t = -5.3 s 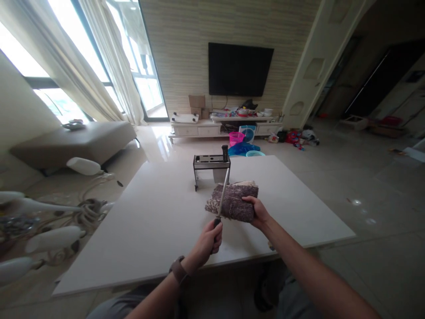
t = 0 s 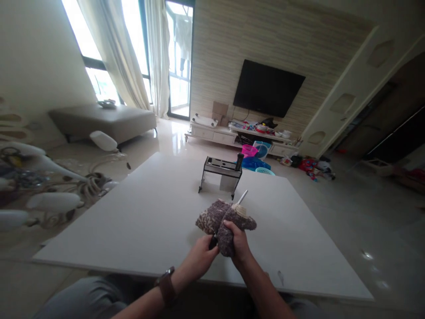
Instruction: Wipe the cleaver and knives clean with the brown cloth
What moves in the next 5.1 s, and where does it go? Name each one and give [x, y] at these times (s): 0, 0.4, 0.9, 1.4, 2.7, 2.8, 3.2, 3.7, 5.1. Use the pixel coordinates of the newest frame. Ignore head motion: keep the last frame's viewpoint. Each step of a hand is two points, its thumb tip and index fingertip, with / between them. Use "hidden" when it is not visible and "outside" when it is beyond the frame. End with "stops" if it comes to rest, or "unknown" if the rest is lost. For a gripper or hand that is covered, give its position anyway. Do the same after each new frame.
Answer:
brown fuzzy cloth: [224, 222] [224, 225] [225, 224] [225, 224] [234, 220] [242, 214] [244, 212] [238, 216] [227, 214]
left hand: [221, 245]/[223, 247] [222, 246]/[224, 244] [222, 247]/[224, 249] [223, 247]/[224, 250] [218, 247]/[217, 248] [217, 246]/[216, 248] [213, 240]/[212, 243] [210, 238]/[210, 240] [206, 233]/[206, 235]
right hand: [225, 221]/[227, 220] [226, 222]/[226, 221] [227, 223]/[227, 221] [226, 223]/[227, 221] [236, 218]/[239, 213] [242, 214]/[245, 210] [243, 212]/[245, 209] [237, 214]/[239, 212] [222, 215]/[224, 211]

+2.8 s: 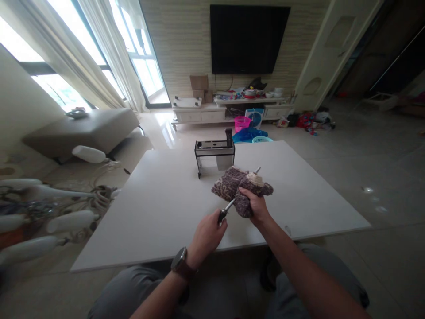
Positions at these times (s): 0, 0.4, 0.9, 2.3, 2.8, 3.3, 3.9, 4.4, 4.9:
honing steel with black handle: [231, 204] [227, 203] [226, 203] [222, 196] [220, 198] [219, 199] [223, 196] stops
brown fuzzy cloth: [240, 188] [242, 186] [238, 190] [227, 192] [221, 193] [221, 197] [222, 192] stops
left hand: [224, 220]/[223, 223] [219, 217]/[219, 220] [217, 215]/[218, 217] [212, 212]/[213, 214] [217, 217]/[219, 213] [218, 216]/[221, 215] [219, 210]/[220, 210] stops
right hand: [239, 188]/[243, 184] [241, 186]/[243, 182] [237, 189]/[239, 186] [221, 193]/[224, 189] [215, 197]/[219, 191] [217, 200]/[218, 193] [223, 191]/[224, 188] stops

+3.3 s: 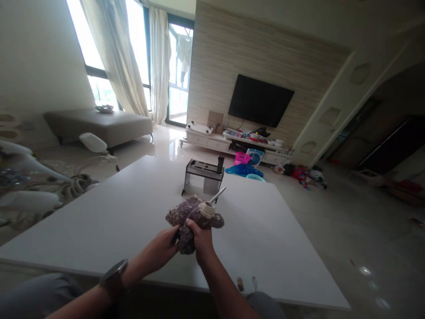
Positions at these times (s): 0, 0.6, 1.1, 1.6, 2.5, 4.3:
honing steel with black handle: [191, 221] [195, 219] [197, 218] [194, 218] [199, 218] [193, 224]
brown fuzzy cloth: [193, 218] [196, 214] [194, 213] [195, 215] [198, 211] [194, 219]
left hand: [183, 240]/[186, 239] [186, 234]/[188, 234] [188, 234]/[188, 234] [185, 236]/[188, 235] [188, 234]/[187, 236] [184, 253]/[188, 248]
right hand: [188, 220]/[192, 213] [197, 212]/[199, 210] [195, 213]/[198, 209] [195, 214]/[198, 211] [199, 211]/[205, 207] [192, 223]/[192, 220]

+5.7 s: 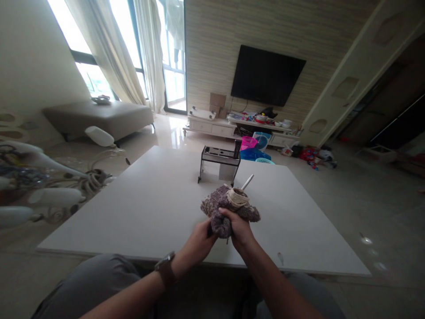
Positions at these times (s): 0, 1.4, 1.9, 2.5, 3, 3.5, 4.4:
honing steel with black handle: [224, 212] [220, 196] [225, 204] [225, 202] [222, 203] [224, 204] [226, 210]
brown fuzzy cloth: [228, 207] [221, 193] [240, 183] [229, 192] [226, 196] [226, 196] [242, 186]
left hand: [221, 230]/[223, 227] [215, 212]/[217, 211] [221, 217]/[218, 221] [219, 215]/[217, 224] [219, 216]/[214, 228] [216, 216]/[216, 228] [220, 221]/[219, 232]
right hand: [220, 208]/[225, 203] [216, 195]/[219, 190] [235, 182]/[239, 178] [227, 191]/[229, 187] [217, 199]/[224, 190] [220, 196]/[225, 192] [238, 184]/[239, 181]

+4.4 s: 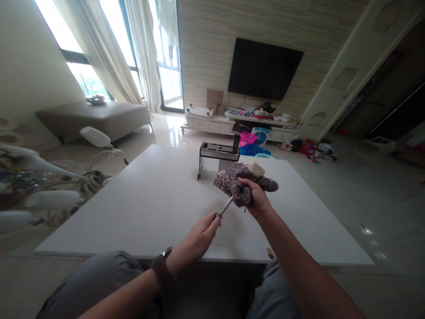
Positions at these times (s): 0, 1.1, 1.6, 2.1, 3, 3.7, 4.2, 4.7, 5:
honing steel with black handle: [226, 206] [218, 205] [218, 207] [219, 205] [219, 205] [222, 210] [215, 217] [217, 210] [222, 207]
brown fuzzy cloth: [242, 181] [219, 200] [220, 200] [221, 200] [220, 200] [243, 185] [236, 202] [229, 200] [226, 204]
left hand: [221, 217]/[220, 228] [215, 218]/[214, 227] [219, 220]/[216, 226] [217, 217]/[216, 226] [218, 218]/[216, 226] [216, 228]/[212, 235] [207, 229]/[205, 236] [210, 217]/[212, 222] [215, 217]/[217, 223]
right hand: [238, 179]/[239, 176] [214, 198]/[214, 194] [215, 198]/[215, 196] [215, 199]/[215, 195] [215, 200]/[215, 196] [240, 183]/[242, 179] [236, 200]/[236, 200] [223, 200]/[222, 203] [222, 201]/[224, 203]

